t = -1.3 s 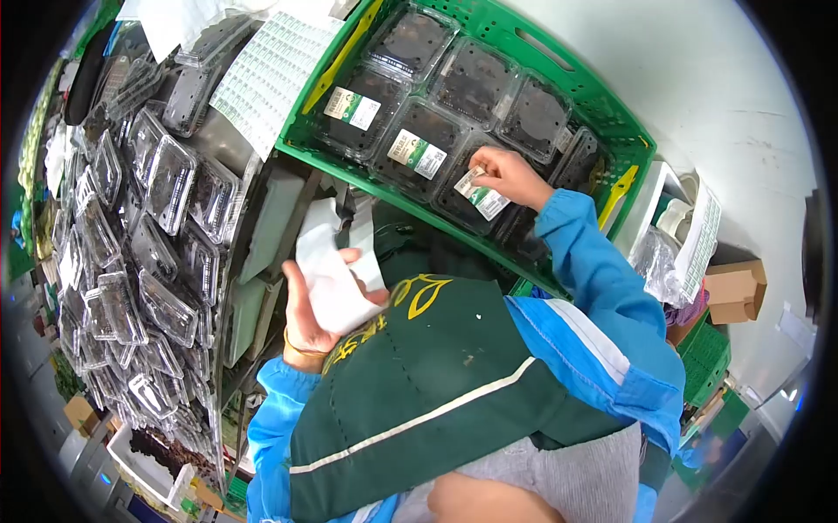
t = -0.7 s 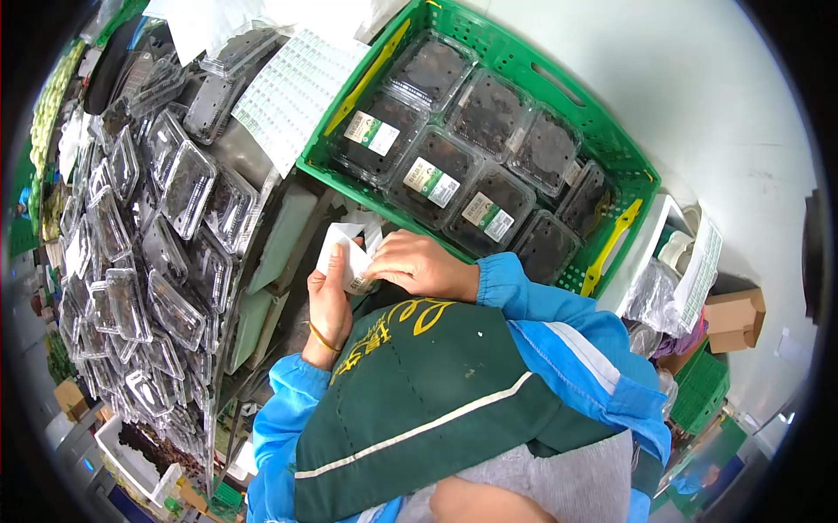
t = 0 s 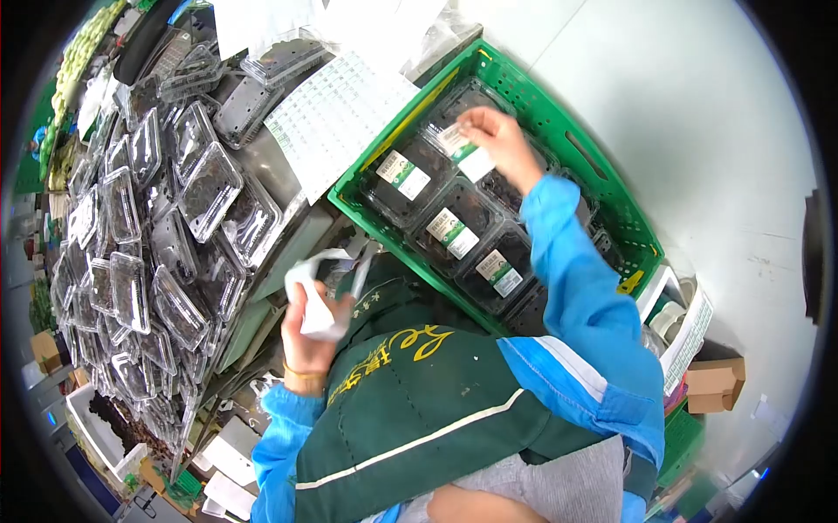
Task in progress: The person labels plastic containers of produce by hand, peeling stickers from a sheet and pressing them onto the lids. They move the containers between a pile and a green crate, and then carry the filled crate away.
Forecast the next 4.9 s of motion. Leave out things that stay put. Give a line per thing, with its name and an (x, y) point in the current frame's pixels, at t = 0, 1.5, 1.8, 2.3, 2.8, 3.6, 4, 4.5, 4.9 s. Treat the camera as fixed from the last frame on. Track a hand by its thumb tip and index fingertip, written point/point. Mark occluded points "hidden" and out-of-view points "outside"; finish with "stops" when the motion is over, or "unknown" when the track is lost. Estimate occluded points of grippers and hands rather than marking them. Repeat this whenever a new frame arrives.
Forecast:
white label backing strip: (321, 294) (324, 281) (377, 303) (364, 292) (374, 292) (377, 297) (377, 294) (383, 329) (366, 301)
left hand: (289, 294)/(315, 287) (284, 279)/(308, 276) (353, 341)/(389, 323) (347, 281)/(368, 279) (329, 275)/(346, 268) (364, 291)/(382, 293) (346, 276)/(367, 274) (331, 314)/(387, 314) (354, 289)/(370, 287)
right hand: (462, 132)/(459, 122) (511, 183)/(507, 172) (514, 174)/(512, 152) (398, 316)/(384, 305) (430, 310)/(425, 307) (462, 302)/(450, 264) (419, 322)/(413, 316) (594, 271)/(600, 257) (524, 282)/(527, 258)

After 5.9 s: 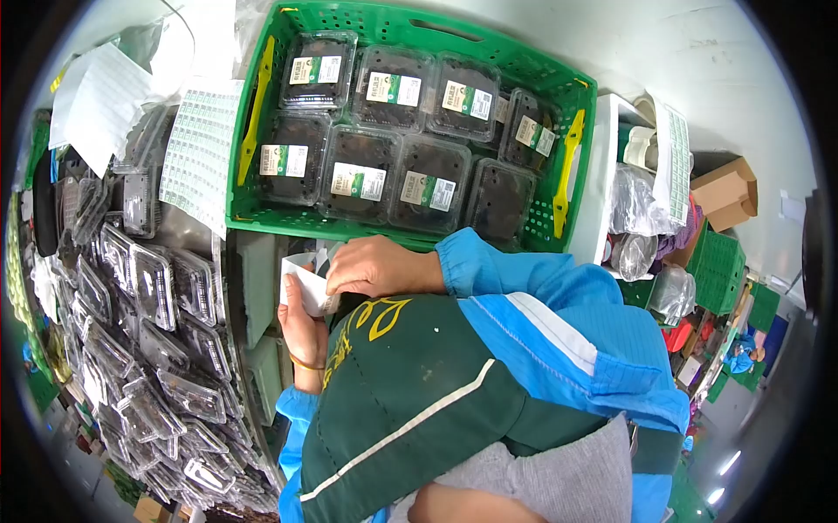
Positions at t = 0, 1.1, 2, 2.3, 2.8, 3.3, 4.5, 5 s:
white label backing strip: (308, 284) (288, 309) (253, 306) (236, 260) (231, 244) (244, 253) hidden hidden
sheet of small green stickers: (202, 150) (202, 150) (202, 150) (202, 150) (198, 121) (221, 143) (286, 249) (292, 246)
left hand: (288, 278)/(310, 267) (280, 303)/(294, 295) (262, 300)/(259, 295) (234, 258)/(235, 256) (219, 247)/(228, 248) (255, 275)/(269, 266) (259, 197)/(260, 200) (265, 188)/(269, 187)
right hand: (340, 296)/(334, 294) (410, 238)/(398, 220) (249, 286)/(240, 279) (215, 126)/(217, 100) (203, 75)/(212, 63) (281, 115)/(276, 97) (282, 185)/(273, 179) (289, 132)/(287, 122)

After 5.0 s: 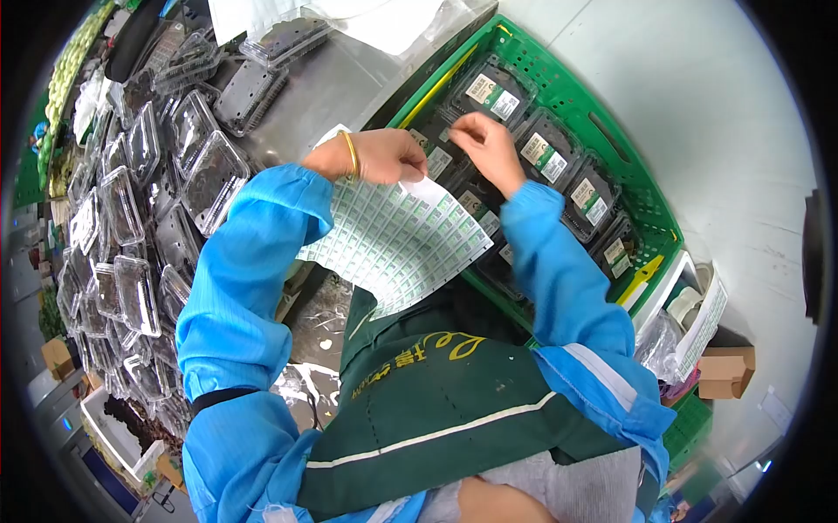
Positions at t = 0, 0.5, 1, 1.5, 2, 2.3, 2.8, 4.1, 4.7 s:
sheet of small green stickers: (390, 238) (399, 242) (400, 246) (411, 253) (423, 260) (428, 259) (431, 262) (449, 231) (463, 249)
left hand: (417, 179)/(416, 179) (443, 191)/(439, 189) (442, 199)/(439, 197) (478, 218)/(478, 214) (484, 243)/(477, 244) (487, 234)/(481, 233) (491, 244)/(485, 242) (526, 183)/(521, 185) (537, 205)/(532, 202)
right hand: (453, 139)/(454, 129) (474, 222)/(469, 213) (501, 196)/(501, 188) (489, 241)/(484, 225) (510, 268)/(509, 259) (548, 245)/(549, 241) (522, 271)/(516, 251) (590, 271)/(596, 268) (551, 224)/(557, 216)

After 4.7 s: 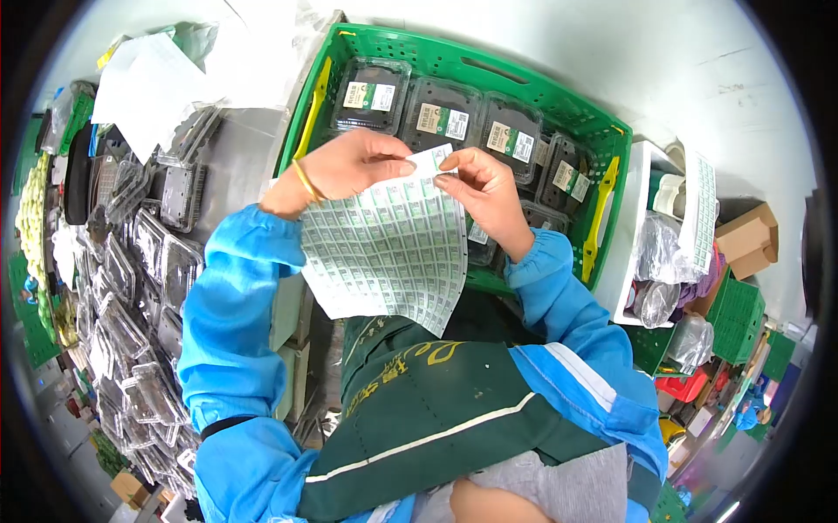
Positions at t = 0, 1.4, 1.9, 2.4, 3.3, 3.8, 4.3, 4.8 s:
sheet of small green stickers: (388, 246) (370, 235) (349, 224) (344, 215) (357, 228) (364, 244) (376, 249) (379, 244)
left hand: (409, 173)/(412, 172) (370, 162)/(373, 170) (332, 143)/(334, 152) (330, 126)/(336, 131) (337, 158)/(338, 146) (344, 171)/(346, 171) (369, 170)/(368, 173) (355, 178)/(363, 164)
right hand: (440, 183)/(442, 172) (410, 155)/(403, 152) (376, 64)/(377, 60) (358, 123)/(353, 116) (371, 142)/(366, 133) (386, 159)/(389, 152) (418, 139)/(418, 138) (471, 87)/(480, 78)

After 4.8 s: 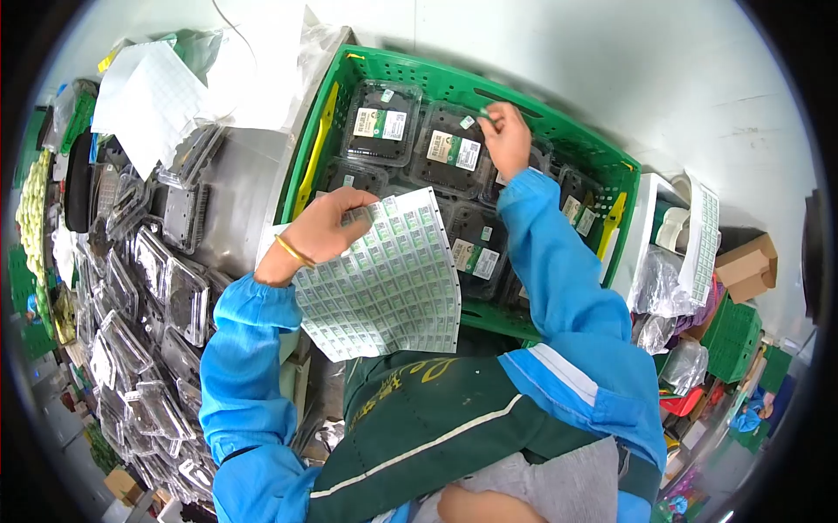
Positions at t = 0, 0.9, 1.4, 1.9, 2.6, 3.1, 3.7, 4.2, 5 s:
sheet of small green stickers: (386, 278) (380, 284) (248, 206) (231, 169) stops
clear plastic produce container: (186, 301) (186, 301) (186, 301) (186, 301) (186, 301) (175, 265) (385, 221) (379, 133) (379, 133)
clear plastic produce container: (151, 265) (151, 265) (151, 265) (151, 265) (151, 265) (151, 265) (156, 256) (178, 277) (500, 213)
left hand: (365, 222)/(373, 206) (372, 218)/(378, 185) (169, 193)/(165, 177) (193, 221)/(168, 227) (203, 344)/(207, 347) (170, 334)/(176, 326) (162, 281)/(163, 286) (179, 320)/(178, 308) (167, 212)/(176, 204)
right hand: (483, 119)/(493, 110) (405, 210)/(404, 198) (591, 195)/(592, 193) (594, 187)/(601, 181) (207, 278)/(214, 262) (173, 238)/(168, 230) (343, 216)/(333, 178) (244, 229)/(240, 201) (521, 218)/(497, 211)

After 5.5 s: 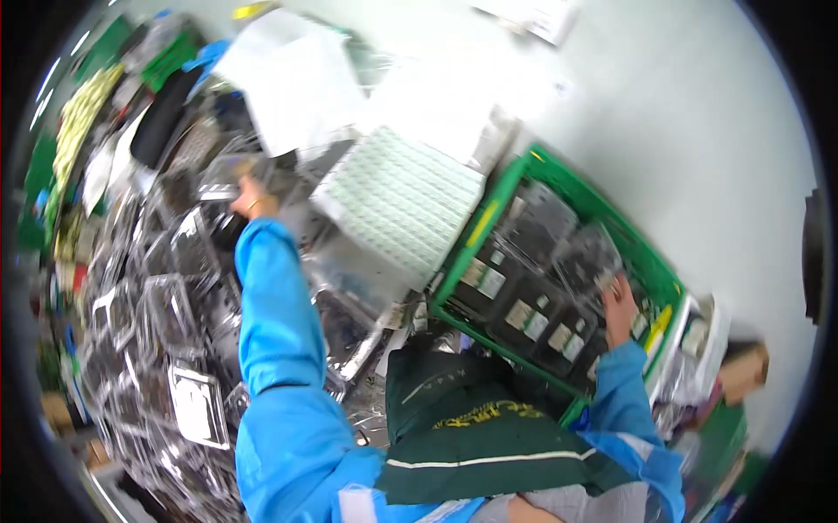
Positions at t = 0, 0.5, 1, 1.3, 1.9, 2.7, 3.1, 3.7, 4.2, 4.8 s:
clear plastic produce container: (233, 177) (500, 256) (624, 310) (619, 302) (621, 305) (621, 305) (621, 305) hidden hidden hidden
clear plastic produce container: (298, 216) (298, 216) (298, 216) (301, 215) (371, 262) (648, 359) (642, 322) hidden hidden hidden
clear plastic produce container: (198, 407) (198, 407) (198, 407) (198, 407) (198, 407) (198, 407) (198, 407) (203, 395) (218, 357) (533, 279)
left hand: (246, 175)/(239, 188) (459, 269)/(446, 229) (449, 254)/(439, 242) (296, 235)/(306, 245) (291, 268)/(269, 263) (552, 348)/(550, 331) (446, 375)/(438, 361) (192, 431)/(190, 429) (212, 423)/(199, 398) (180, 311)/(157, 299)
right hand: (605, 289)/(615, 275) (601, 285)/(618, 251) (639, 314)/(628, 308) (624, 290)/(640, 276) (418, 286)/(423, 248) (655, 362)/(643, 330) (649, 292)/(640, 268) (229, 383)/(230, 359) (218, 363)/(215, 342) (550, 302)/(530, 251)

